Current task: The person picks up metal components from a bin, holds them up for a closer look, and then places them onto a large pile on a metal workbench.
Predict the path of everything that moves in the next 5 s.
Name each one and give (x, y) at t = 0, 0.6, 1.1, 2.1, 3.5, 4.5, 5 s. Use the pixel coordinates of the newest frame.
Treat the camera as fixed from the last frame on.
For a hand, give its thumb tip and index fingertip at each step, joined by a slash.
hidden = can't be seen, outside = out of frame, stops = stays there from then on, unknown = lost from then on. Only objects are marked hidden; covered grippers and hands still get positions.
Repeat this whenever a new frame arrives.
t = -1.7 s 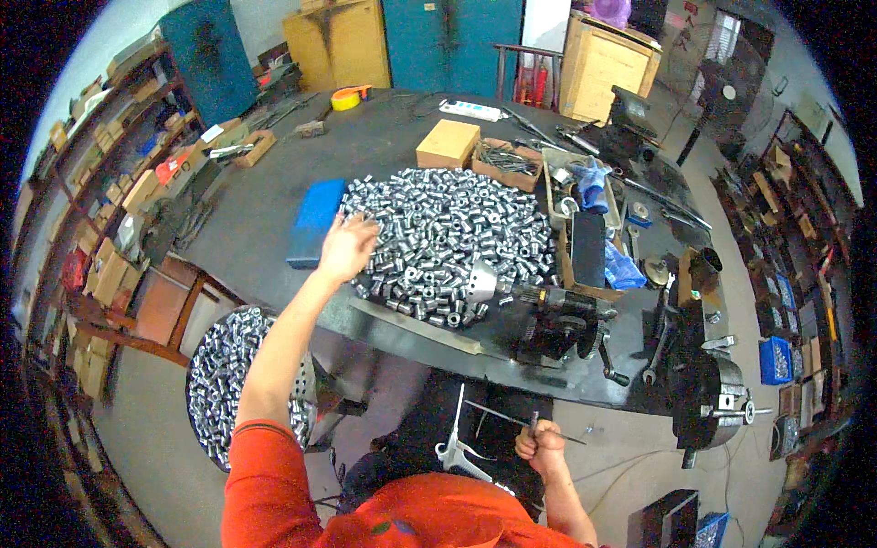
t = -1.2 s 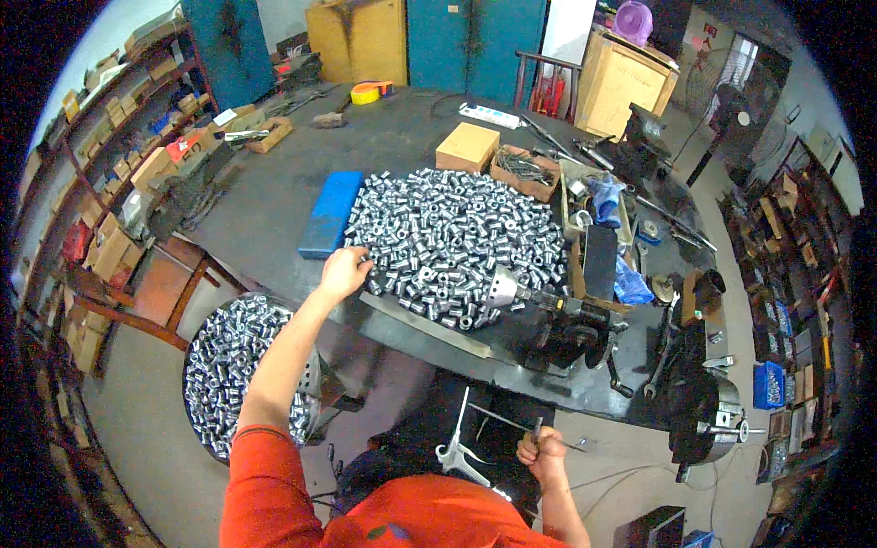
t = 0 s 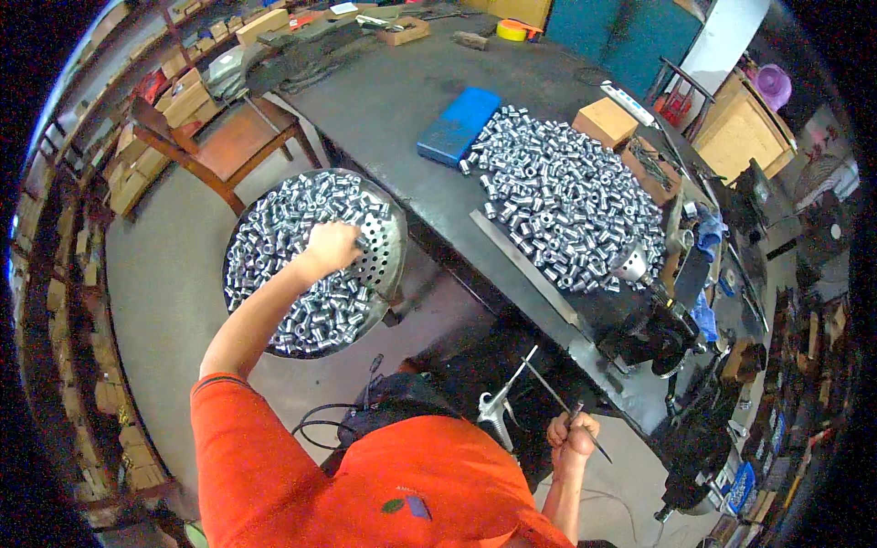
slender metal hand file: (570, 412) (543, 401) (525, 409) (510, 401) (541, 405) (524, 407) (516, 391)
short cylindrical metal plug gauge: (574, 415) (544, 406) (508, 401) (498, 391) hidden (511, 409) (499, 383)
small shiny metal sleeve: hidden (354, 241) (472, 375) (486, 374) (567, 194) hidden hidden
small shiny metal sleeve: hidden hidden hidden hidden hidden (364, 276) (484, 363)
left hand: (361, 249)/(351, 238) (356, 248)/(354, 238) (470, 354)/(477, 379) (489, 378)/(494, 373) (567, 215)/(570, 190) (368, 290)/(363, 273) (483, 374)/(492, 358)
right hand: (570, 421)/(576, 436) (539, 408)/(549, 431) (505, 425)/(525, 430) (496, 410)/(509, 413) (526, 428)/(542, 437) (504, 428)/(527, 433) (496, 411)/(509, 410)

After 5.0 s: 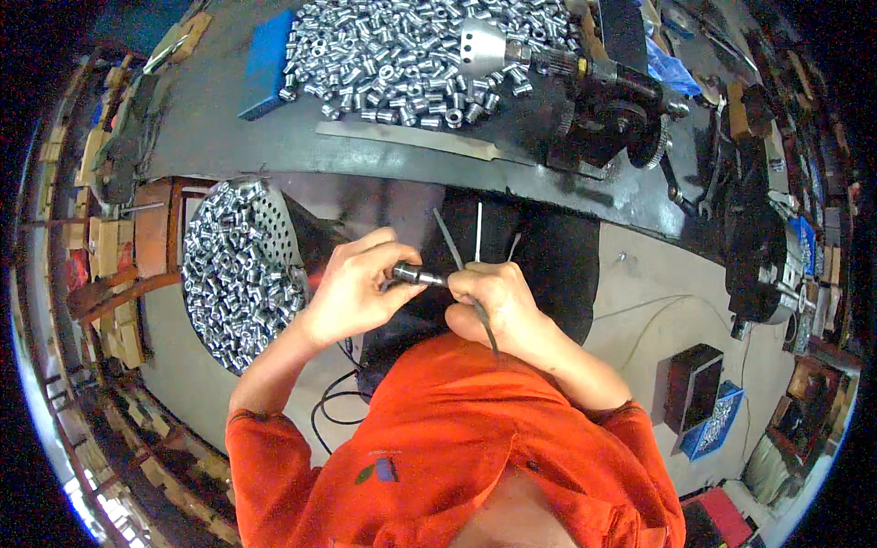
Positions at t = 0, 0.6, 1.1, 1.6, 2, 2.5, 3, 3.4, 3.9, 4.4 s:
slender metal hand file: (467, 278) (474, 272) (502, 309) (501, 275) (529, 271) (505, 274) (478, 287) (463, 274) (469, 271) (488, 284)
short cylindrical metal plug gauge: (441, 281) (454, 273) (484, 326) (480, 283) (521, 280) (498, 281) (451, 295) (436, 278) (445, 272) (456, 276)
small shiny metal sleeve: (407, 273) (428, 261) (388, 231) (419, 195) hidden hidden hidden hidden hidden hidden
small shiny metal sleeve: hidden hidden hidden hidden hidden (283, 266) (355, 262) (403, 271) (420, 262) (432, 266)
left hand: (415, 284)/(411, 263) (439, 278)/(439, 265) (388, 238)/(392, 220) (418, 201)/(421, 179) (337, 99)/(331, 92) (279, 274)/(283, 258) (357, 275)/(365, 252) (408, 285)/(409, 262) (429, 273)/(431, 260) (440, 279)/(442, 266)
right hand: (457, 313)/(471, 304) (461, 299)/(477, 294) (501, 345)/(534, 333) (489, 304)/(520, 302) (525, 291)/(546, 304) (507, 301)/(531, 303) (469, 323)/(499, 312) (453, 308)/(470, 298) (457, 299)/(474, 294) (469, 303)/(490, 298)

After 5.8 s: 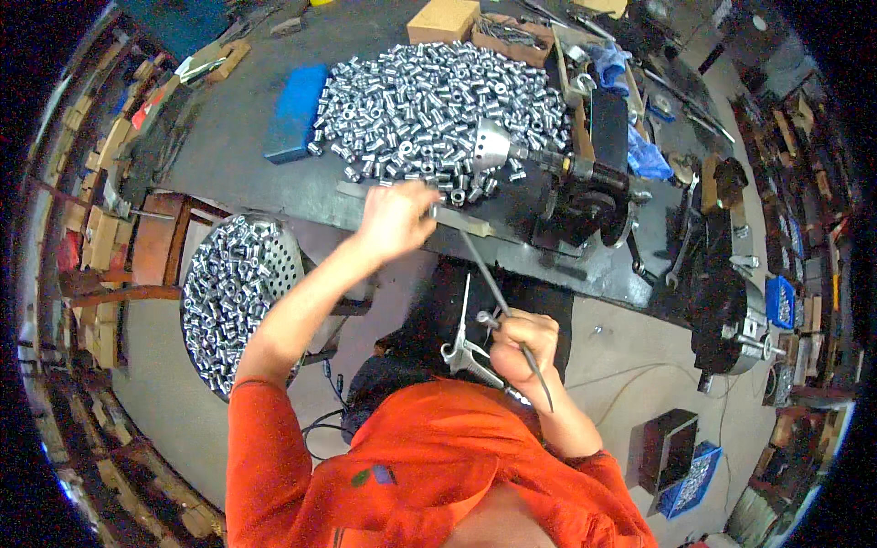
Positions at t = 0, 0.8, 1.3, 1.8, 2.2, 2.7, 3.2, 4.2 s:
slender metal hand file: (510, 316) (479, 333) (483, 334) (469, 334) (462, 334) (484, 353) (452, 337) (486, 331)
short cylindrical metal plug gauge: (491, 322) (471, 339) (473, 343) (444, 332) (440, 330) (468, 367) (427, 336) (476, 339)
small shiny metal sleeve: hidden (278, 303) (285, 299) (406, 320) (422, 324) (387, 295) (423, 307) hidden
left hand: (430, 217)/(436, 195) (275, 309)/(275, 298) (282, 293)/(287, 282) (400, 300)/(412, 322) (423, 327)/(429, 313) (391, 300)/(394, 285) (414, 321)/(427, 296) (258, 303)/(250, 291)
right hand: (499, 338)/(518, 345) (479, 348)/(503, 355) (473, 360)/(496, 360) (453, 361)/(473, 354) (449, 353)/(461, 350) (475, 388)/(505, 377) (444, 359)/(465, 353) (485, 351)/(501, 355)

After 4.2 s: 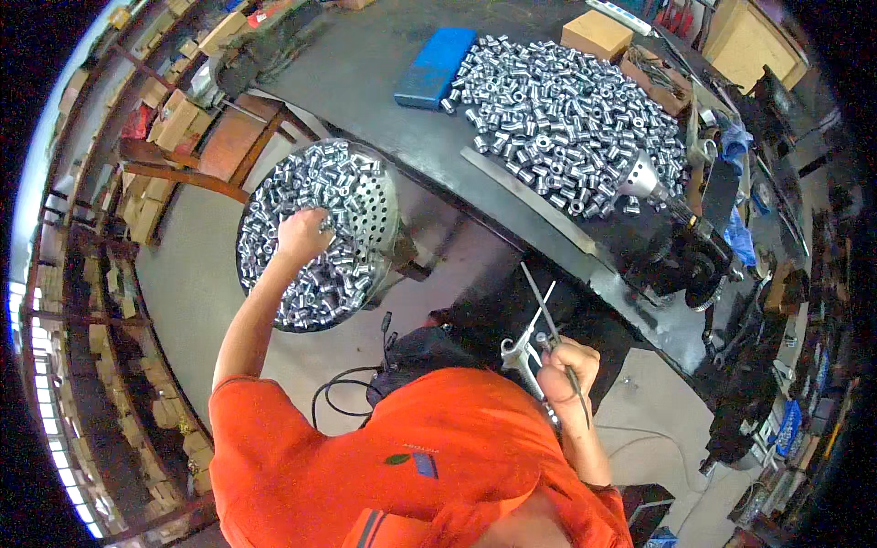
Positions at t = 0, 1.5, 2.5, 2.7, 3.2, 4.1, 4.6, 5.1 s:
slender metal hand file: (559, 341) (563, 342) (577, 341) (574, 345) (552, 337) (554, 344) (538, 327) (539, 330)
short cylindrical metal plug gauge: (547, 345) (543, 331) (562, 341) (565, 348) (539, 345) (535, 337) (520, 314) (521, 323)
small shiny metal sleeve: (326, 223) (485, 263) (546, 106) hidden hidden hidden hidden hidden
small shiny metal sleeve: hidden hidden hidden hidden (340, 229) (485, 280) (502, 300) (509, 314)
left hand: (330, 232)/(326, 217) (489, 275)/(498, 261) (550, 129)/(551, 107) (489, 126)/(484, 119) (347, 231)/(329, 234) (496, 300)/(499, 283) (501, 314)/(512, 298) (509, 310)/(508, 313)
right hand: (550, 359)/(564, 369) (538, 361)/(563, 365) (564, 355)/(582, 370) (560, 358)/(576, 373) (541, 358)/(556, 369) (531, 361)/(553, 366) (518, 344)/(527, 340) (520, 345)/(532, 348)

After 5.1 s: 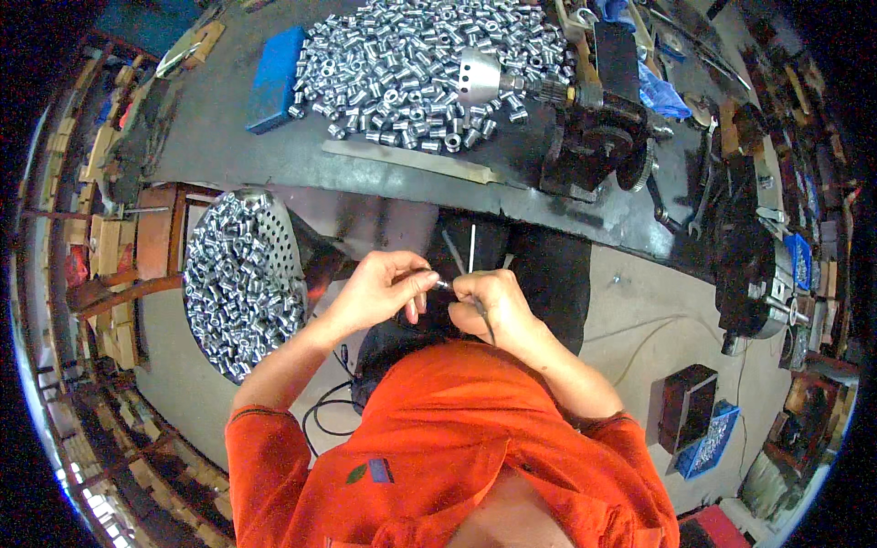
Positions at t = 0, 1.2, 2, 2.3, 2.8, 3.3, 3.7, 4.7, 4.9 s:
slender metal hand file: (471, 285) (520, 278) (508, 283) (507, 284) (470, 289) (460, 287) (472, 290) (498, 290) (503, 291)
short cylindrical metal plug gauge: (449, 286) (504, 289) (497, 290) (495, 289) (445, 294) (435, 288) (447, 291) (497, 303) (490, 306)
small shiny metal sleeve: (433, 282) (394, 67) hidden hidden hidden hidden hidden hidden hidden
small shiny metal sleeve: hidden hidden (270, 259) (267, 264) (361, 263) (410, 280) (419, 280) (393, 169) hidden
left hand: (430, 279)/(433, 281) (406, 99)/(400, 68) (273, 264)/(266, 254) (271, 272)/(263, 267) (362, 282)/(361, 258) (415, 293)/(417, 277) (419, 286)/(420, 268) (398, 175)/(398, 156) (353, 84)/(337, 57)
right hand: (458, 309)/(473, 306) (512, 301)/(530, 313) (497, 309)/(517, 314) (500, 303)/(518, 313) (461, 322)/(487, 313) (448, 316)/(458, 307) (462, 312)/(485, 310) (491, 331)/(514, 329) (502, 320)/(527, 325)

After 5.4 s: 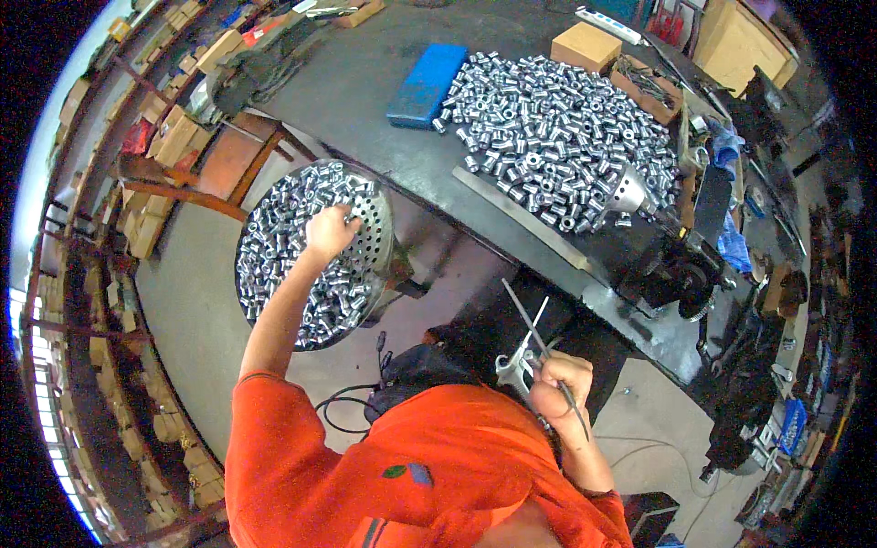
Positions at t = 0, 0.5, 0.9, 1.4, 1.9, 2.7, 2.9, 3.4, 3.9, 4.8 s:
slender metal hand file: (550, 356) (549, 357) (546, 349) (533, 349) (545, 377) (565, 360) (559, 359) (555, 359) (539, 359) (527, 351)
short cylindrical metal plug gauge: (536, 364) (529, 357) (523, 340) (512, 339) (523, 385) (550, 364) (544, 360) (538, 361) (515, 359) (507, 343)
small shiny metal sleeve: (351, 216) (433, 267) (488, 314) (497, 327) (484, 284) (498, 120) hidden hidden hidden hidden
small shiny metal sleeve: hidden hidden hidden hidden hidden hidden hidden (361, 231) (452, 295) (491, 331)
left hand: (360, 222)/(350, 216) (431, 254)/(429, 254) (489, 296)/(496, 319) (496, 336)/(502, 323) (481, 289)/(491, 276) (496, 142)/(494, 119) (359, 197)/(366, 183) (352, 238)/(353, 225) (446, 282)/(454, 287) (489, 342)/(497, 327)
right hand: (543, 375)/(561, 385) (531, 382)/(554, 385) (523, 372)/(542, 373) (515, 368)/(530, 367) (525, 408)/(555, 405) (553, 377)/(568, 390) (544, 377)/(562, 386) (537, 379)/(555, 388) (516, 383)/(539, 385) (509, 371)/(526, 371)

